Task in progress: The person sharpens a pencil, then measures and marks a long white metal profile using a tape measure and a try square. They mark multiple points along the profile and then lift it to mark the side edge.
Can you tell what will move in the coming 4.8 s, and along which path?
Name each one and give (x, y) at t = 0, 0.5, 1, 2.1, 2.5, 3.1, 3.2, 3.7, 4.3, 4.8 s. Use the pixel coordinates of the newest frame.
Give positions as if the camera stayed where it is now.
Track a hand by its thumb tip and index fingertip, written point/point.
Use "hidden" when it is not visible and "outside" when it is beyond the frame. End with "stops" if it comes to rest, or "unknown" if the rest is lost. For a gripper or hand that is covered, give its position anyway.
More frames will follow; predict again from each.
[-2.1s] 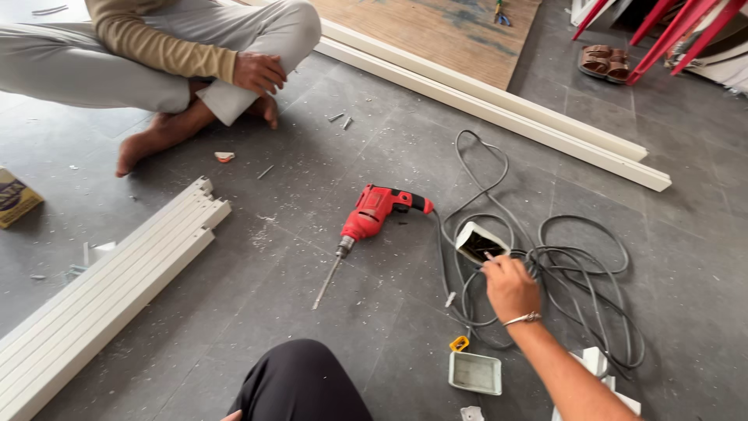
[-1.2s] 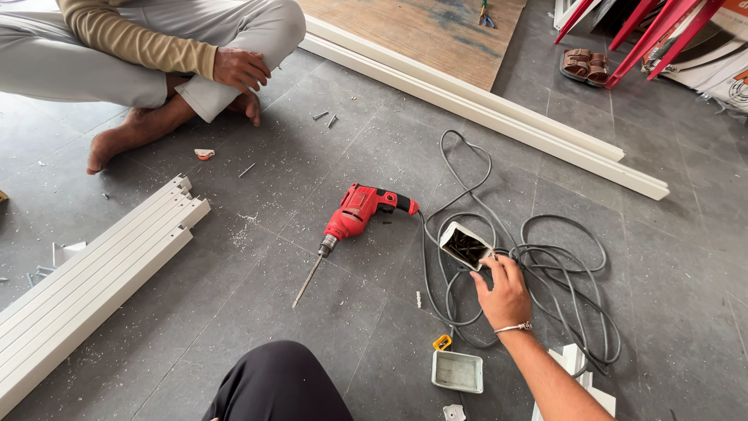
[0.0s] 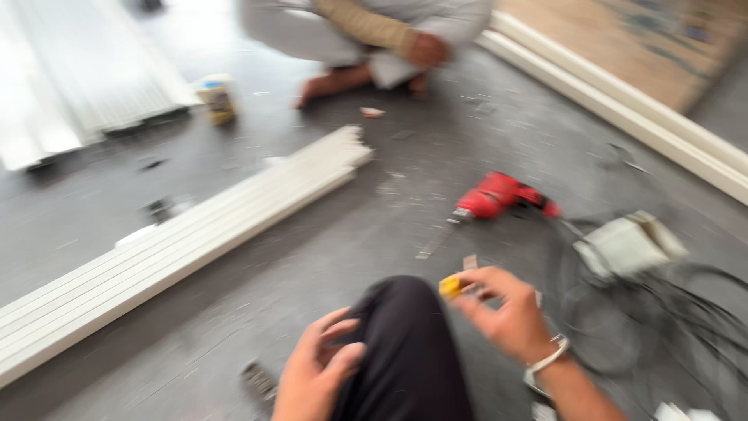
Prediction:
short dark pencil: (477, 292) (279, 284) (289, 301) (239, 387) (248, 399) (293, 403) (295, 403) (294, 404) (296, 403) (304, 330)
yellow pencil sharpener: (450, 285) outside hidden outside outside outside outside outside outside outside
left hand: (352, 349)/(339, 312) (213, 416)/(195, 383) outside outside/(230, 390) outside/(237, 394) outside outside outside outside outside
right hand: (459, 309)/(460, 286) (273, 321)/(258, 280) (302, 298)/(290, 287) (260, 387)/(235, 383) (260, 400)/(235, 387) (312, 388)/(281, 392) (311, 391)/(281, 392) (299, 416)/(291, 386) (288, 382)/(327, 411) (321, 334)/(305, 328)

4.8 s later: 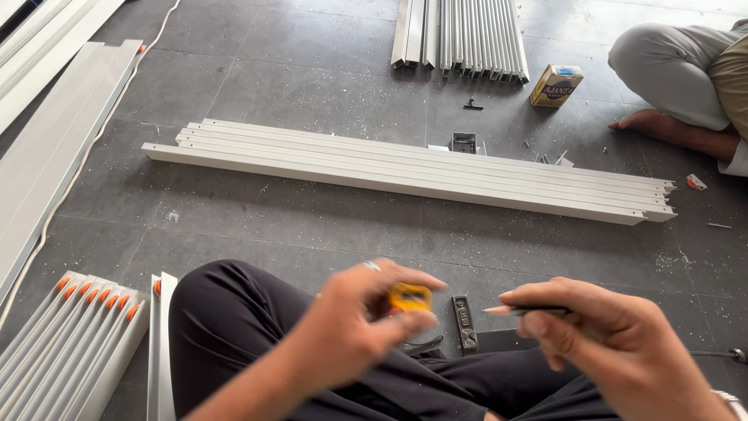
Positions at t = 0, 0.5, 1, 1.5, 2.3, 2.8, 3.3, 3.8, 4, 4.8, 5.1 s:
short dark pencil: (528, 310) (501, 361) (525, 372) (532, 404) outside (542, 344) (474, 338) (466, 319) (470, 320) (484, 324) (482, 335)
yellow pencil sharpener: (410, 298) (468, 369) (470, 378) (481, 410) (500, 419) (465, 353) (443, 332) (443, 315) (441, 318) (457, 320) (459, 330)
left hand: (423, 323)/(430, 291) (479, 407)/(493, 371) (483, 420)/(500, 389) outside/(525, 404) outside/(540, 386) (494, 391)/(507, 326) (464, 359)/(453, 354) (436, 338)/(437, 319) (425, 338)/(435, 312) (460, 346)/(448, 333) (437, 340)/(451, 314)
right hand: (546, 327)/(527, 309) (521, 380)/(506, 354) (533, 392)/(518, 366) outside/(529, 392) outside/(563, 416) (550, 359)/(550, 329) (487, 346)/(481, 322) (465, 330)/(471, 327) (463, 310)/(470, 348) (494, 326)/(498, 318) (484, 322)/(483, 354)

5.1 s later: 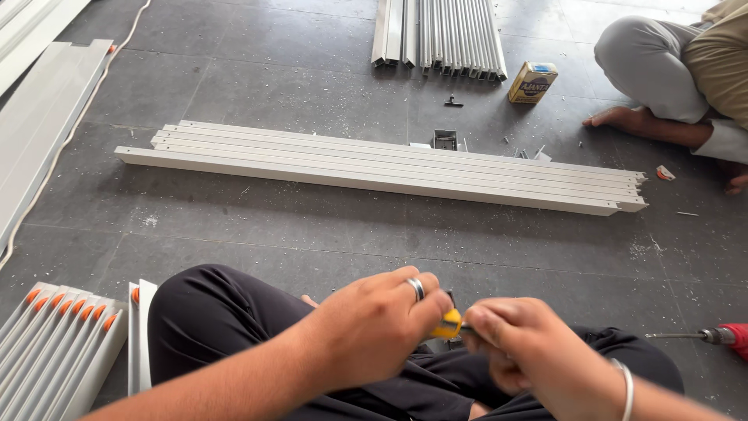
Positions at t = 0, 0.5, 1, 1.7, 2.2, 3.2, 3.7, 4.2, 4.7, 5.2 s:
short dark pencil: (470, 329) (486, 301) (504, 302) (484, 346) (476, 334) (555, 279) (468, 273) (498, 269) (489, 241) (481, 214)
yellow pencil sharpener: (446, 324) (400, 268) (388, 293) (456, 340) (457, 334) (206, 250) hidden hidden hidden hidden
long white metal profile: (367, 181) (367, 181) (367, 181) (367, 181) (367, 181) (367, 181) (367, 181) (367, 181) (367, 181) (364, 136)
left hand: (426, 335)/(439, 309) (376, 262)/(392, 265) (397, 315)/(414, 292) (466, 359)/(467, 359) (430, 344)/(451, 313) (207, 245)/(236, 266) (126, 315)/(118, 301) (305, 225)/(288, 206) (268, 207)/(247, 184) (296, 205)/(292, 187)
right hand: (471, 315)/(471, 347) (506, 311)/(500, 330) (509, 318)/(509, 300) (492, 354)/(487, 330) (481, 330)/(479, 336) (565, 260)/(571, 302) (478, 266)/(462, 262) (504, 247)/(490, 252) (478, 219)/(484, 208) (464, 223)/(474, 215)

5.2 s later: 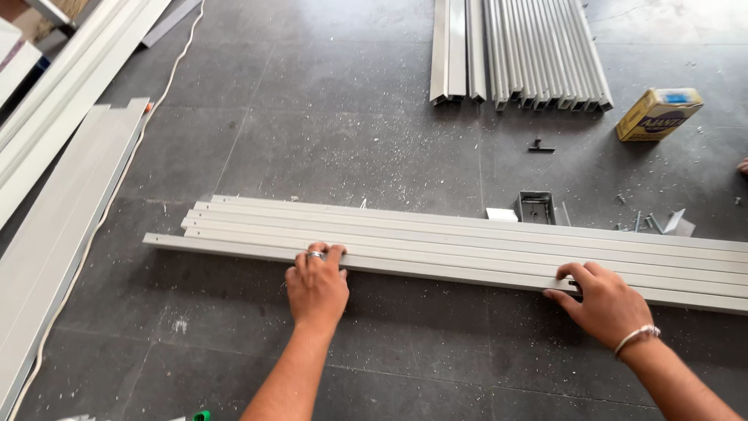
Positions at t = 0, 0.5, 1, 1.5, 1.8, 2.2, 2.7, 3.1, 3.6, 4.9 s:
short dark pencil: (572, 283) (536, 223) (521, 219) (541, 221) (531, 222) (518, 223) (503, 225) hidden hidden hidden
long white metal profile: (444, 271) (428, 270) (414, 270) (423, 282) (434, 305) (436, 293) (435, 282) (439, 281) (434, 278) (395, 274)
long white metal profile: (479, 222) (466, 222) (452, 217) (436, 208) (442, 264) (446, 278) (433, 274) stops
long white metal profile: (472, 232) (472, 232) (472, 232) (472, 232) (472, 232) (472, 232) (458, 230) (461, 226) (438, 208) (402, 295)
left hand: (343, 273)/(338, 251) (378, 283)/(368, 255) (392, 277)/(397, 256) (408, 282)/(413, 258) (413, 306)/(417, 301) (410, 293)/(412, 283) (406, 278)/(410, 269) (407, 280)/(410, 273) (413, 281)/(420, 251) (345, 270)/(355, 286)
right hand: (549, 294)/(561, 281) (518, 227)/(527, 221) (510, 227)/(519, 219) (535, 224)/(534, 211) (508, 273)/(516, 262) (484, 282)/(500, 270) (484, 232)/(491, 230) (480, 231)/(485, 223) (500, 219)/(506, 206) (471, 295)/(473, 296)

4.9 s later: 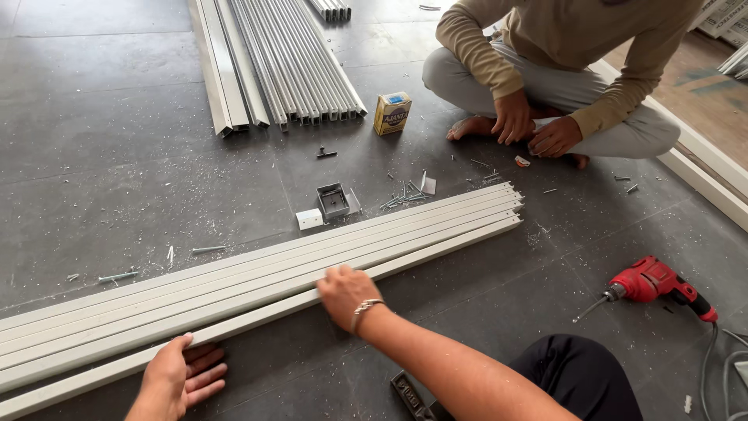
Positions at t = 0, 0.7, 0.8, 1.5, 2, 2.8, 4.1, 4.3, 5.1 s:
short dark pencil: hidden hidden hidden hidden (539, 250) hidden (357, 313) (356, 318) hidden
red tape measure: hidden outside outside hidden hidden hidden (362, 340) (362, 345) (391, 301)
long white metal profile: (251, 304) (258, 298) (262, 300) (300, 313) (318, 301) (326, 304) (317, 324) stops
long white metal profile: (257, 317) (293, 340) (294, 341) (316, 329) (340, 316) (342, 321) (321, 343) stops
left hand: (194, 325)/(213, 335) (269, 364)/(257, 331) (274, 357)/(256, 327) (279, 367)/(248, 312) (263, 379)/(248, 304) (272, 366)/(261, 291) (345, 334)/(335, 336) (348, 339)/(349, 344) (224, 322)/(232, 328)
right hand: (323, 288)/(325, 289) (366, 267)/(369, 251) (366, 270)/(372, 255) (399, 264)/(392, 254) (527, 238)/(522, 231) (533, 227)/(533, 217) (358, 365)/(350, 328) (347, 364)/(346, 334) (394, 308)/(379, 297)

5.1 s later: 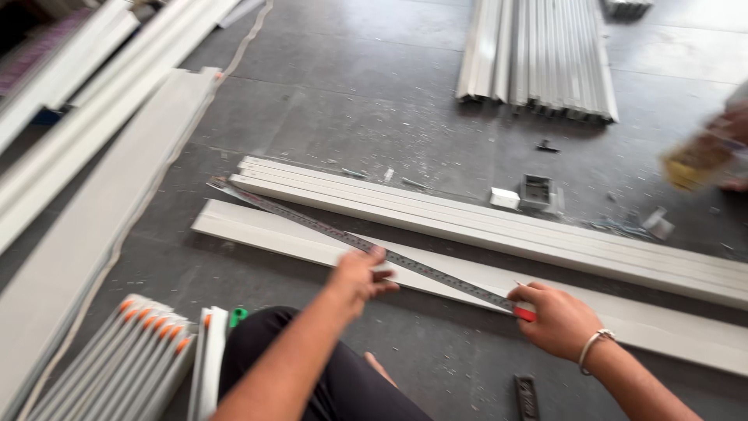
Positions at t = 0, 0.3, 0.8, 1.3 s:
red tape measure: (526, 311) (563, 307) (646, 333) (650, 334)
left hand: (384, 239)/(385, 248) (318, 227)/(326, 239) (331, 239)/(335, 249) (342, 246)/(342, 260)
right hand: (524, 321)/(514, 304) (552, 320)/(546, 301) (615, 343)/(613, 319) (614, 343)/(615, 320)

